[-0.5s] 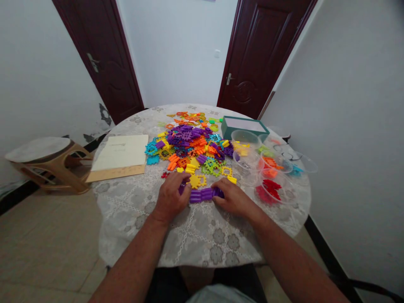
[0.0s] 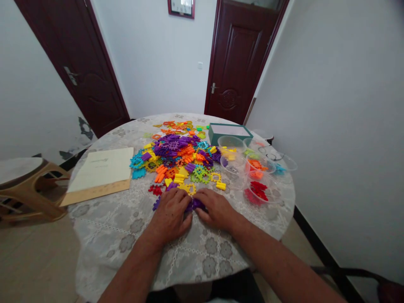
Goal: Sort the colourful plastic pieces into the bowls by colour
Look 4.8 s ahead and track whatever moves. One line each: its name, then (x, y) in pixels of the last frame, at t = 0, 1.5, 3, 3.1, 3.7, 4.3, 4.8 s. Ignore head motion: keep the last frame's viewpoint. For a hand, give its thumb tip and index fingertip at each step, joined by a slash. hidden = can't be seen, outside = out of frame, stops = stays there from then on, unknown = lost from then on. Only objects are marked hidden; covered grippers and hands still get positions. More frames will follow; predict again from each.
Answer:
bunch of purple ribbed blocks: (196, 205) (201, 198) (219, 133) (219, 133) hidden hidden hidden
left hand: (190, 214)/(194, 204) (195, 204)/(195, 197) (134, 162)/(133, 161) (133, 165)/(131, 163) (151, 175)/(152, 173) (161, 180)/(163, 179) (161, 181)/(163, 181)
right hand: (198, 211)/(192, 199) (198, 199)/(195, 195) (223, 125)/(227, 123) (222, 126)/(225, 123) (182, 203)/(181, 190) (197, 188)/(193, 183) (193, 196)/(194, 187)

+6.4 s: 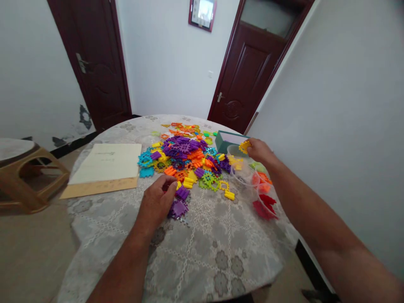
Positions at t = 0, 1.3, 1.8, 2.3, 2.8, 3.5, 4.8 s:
yellow ribbed block: (230, 194) (225, 199) (224, 201) (216, 206) (223, 205) (245, 158) hidden
yellow square frame piece: (224, 186) (220, 196) (211, 204) (211, 203) (215, 203) (237, 160) hidden
lime green lattice pieces: (210, 180) (210, 180) (210, 180) (210, 180) (210, 180) (210, 180) (203, 195)
right hand: (249, 150)/(246, 145) (224, 201)/(223, 199) (229, 205)/(220, 191) (212, 207)/(212, 200) (217, 206)/(218, 198) (241, 162)/(244, 162) (209, 199)/(207, 194)

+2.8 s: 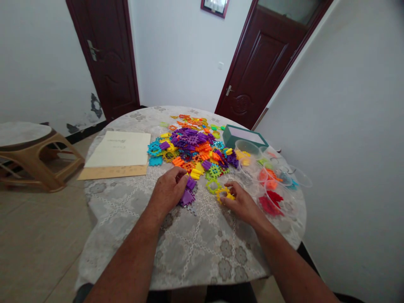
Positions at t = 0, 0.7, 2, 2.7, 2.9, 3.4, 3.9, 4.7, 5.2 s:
yellow ribbed block: (230, 197) (255, 152) hidden hidden hidden hidden hidden hidden hidden
yellow square frame piece: (222, 194) (246, 154) hidden hidden hidden hidden hidden hidden hidden
lime green lattice pieces: (213, 179) (213, 179) (210, 185) (212, 191) (212, 192) (208, 187) (210, 187) (190, 172) (192, 178)
lime green toothed piece: hidden hidden hidden hidden hidden (225, 176) (225, 176) (226, 176) (216, 176)
left hand: (187, 177)/(187, 177) (187, 176)/(188, 176) (183, 173)/(184, 173) (187, 176)/(187, 176) (187, 176)/(187, 177) (186, 177)/(187, 177) (189, 177)/(188, 178) (187, 172)/(185, 165) (192, 178)/(189, 168)
right hand: (224, 198)/(225, 191) (251, 157)/(253, 157) (215, 190)/(213, 186) (218, 196)/(213, 190) (216, 204)/(213, 193) (209, 186)/(210, 182) (207, 197)/(207, 182) (223, 179)/(222, 169) (216, 180)/(214, 179)

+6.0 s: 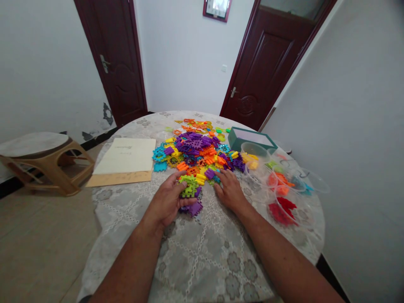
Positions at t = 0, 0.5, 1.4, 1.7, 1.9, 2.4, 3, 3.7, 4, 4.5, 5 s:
lime green lattice pieces: (188, 186) (182, 180) (180, 180) (181, 179) (181, 179) (181, 179) (187, 182) (191, 186) (198, 190) (278, 157) (278, 162)
lime green toothed piece: (190, 189) (184, 181) (183, 181) (184, 181) (184, 181) (184, 181) (189, 184) (202, 185) (210, 189) (280, 158) hidden
lime green lattice square: hidden (215, 180) (215, 180) (215, 180) (215, 180) (217, 183) (218, 174) (201, 186) (206, 187) (282, 154) hidden
turquoise lattice square: (216, 177) (225, 186) (226, 198) stops
purple ribbed block: (210, 174) (218, 187) (213, 196) stops
left hand: (190, 183)/(187, 173) (184, 184)/(182, 171) (185, 185)/(182, 170) (185, 184)/(182, 169) (185, 184)/(182, 169) (184, 188)/(183, 170) (191, 190)/(188, 170) (201, 190)/(198, 174) (206, 194)/(201, 177) (182, 173)/(179, 168) (171, 168)/(168, 166)
right hand: (217, 183)/(215, 173) (224, 190)/(225, 183) (222, 198)/(225, 200) (222, 196)/(219, 179) (222, 195)/(222, 182) (220, 189)/(220, 182) (226, 176)/(223, 186) (203, 192)/(204, 181) (202, 196)/(202, 182) (280, 159)/(280, 149) (294, 149)/(294, 146)

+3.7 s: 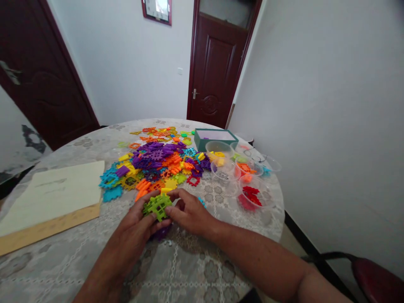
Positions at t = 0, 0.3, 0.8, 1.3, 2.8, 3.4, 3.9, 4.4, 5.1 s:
lime green lattice pieces: (155, 207) (164, 209) (237, 152) (241, 156) stops
lime green toothed piece: (156, 209) (165, 210) (238, 153) hidden hidden hidden hidden hidden hidden
lime green lattice square: (161, 206) (168, 206) (238, 149) hidden hidden hidden hidden hidden hidden
turquoise lattice square: (201, 202) (201, 202) (201, 202) (201, 202) (203, 203) (205, 194) (185, 202) (174, 210) (268, 156)
dark purple toothed square: (143, 235) (143, 235) (143, 235) (143, 235) (146, 228) (165, 215) stops
left hand: (161, 212)/(159, 193) (168, 214)/(164, 195) (131, 200)/(129, 194) (117, 198)/(114, 196) (153, 226)/(147, 222) (161, 228)/(167, 211) (171, 224)/(172, 206) (168, 218)/(171, 206) (154, 209)/(155, 204)
right hand: (166, 211)/(167, 198) (165, 217)/(164, 200) (238, 154)/(237, 144) (249, 142)/(249, 139) (201, 210)/(195, 196) (204, 199)/(199, 185) (181, 212)/(180, 199) (179, 208)/(176, 207) (273, 158)/(272, 156)

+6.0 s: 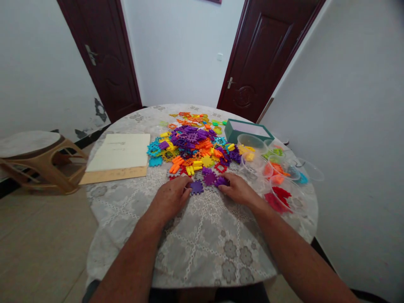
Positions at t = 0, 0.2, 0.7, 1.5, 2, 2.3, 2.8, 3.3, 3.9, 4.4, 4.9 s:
purple ribbed block: (221, 181) (222, 175) (209, 175) (187, 185) (173, 179) (171, 179) (174, 182) (173, 177) (177, 180) (181, 181) (180, 178)
light purple toothed square: (210, 179) (220, 177) (206, 177) (185, 184) (176, 175) (175, 174) (176, 177) (176, 175) (180, 177) (182, 179) (183, 175)
dark purple toothed square: (197, 187) (197, 187) (197, 187) (196, 188) (196, 189) (195, 189) (199, 179) (182, 184) (180, 182) stops
purple ribbed block: (207, 172) (207, 172) (207, 172) (207, 172) (207, 172) (207, 172) (207, 172) (207, 172) (209, 168) (190, 185) (191, 180)
left hand: (190, 189)/(193, 185) (190, 190)/(195, 185) (190, 192)/(195, 186) (194, 188)/(198, 177) (176, 176)/(174, 167) (175, 178)/(174, 167) (179, 180)/(178, 168) (181, 182)/(179, 168) (180, 177)/(179, 169) (192, 183)/(188, 170) unknown
right hand: (220, 186)/(218, 181) (220, 181)/(223, 183) (209, 182)/(207, 177) (192, 193)/(187, 180) (197, 196)/(191, 181) (196, 196)/(190, 183) (205, 171)/(202, 176) (214, 170)/(210, 167) (207, 176)/(207, 164) (187, 195)/(186, 176) (186, 193)/(188, 167)

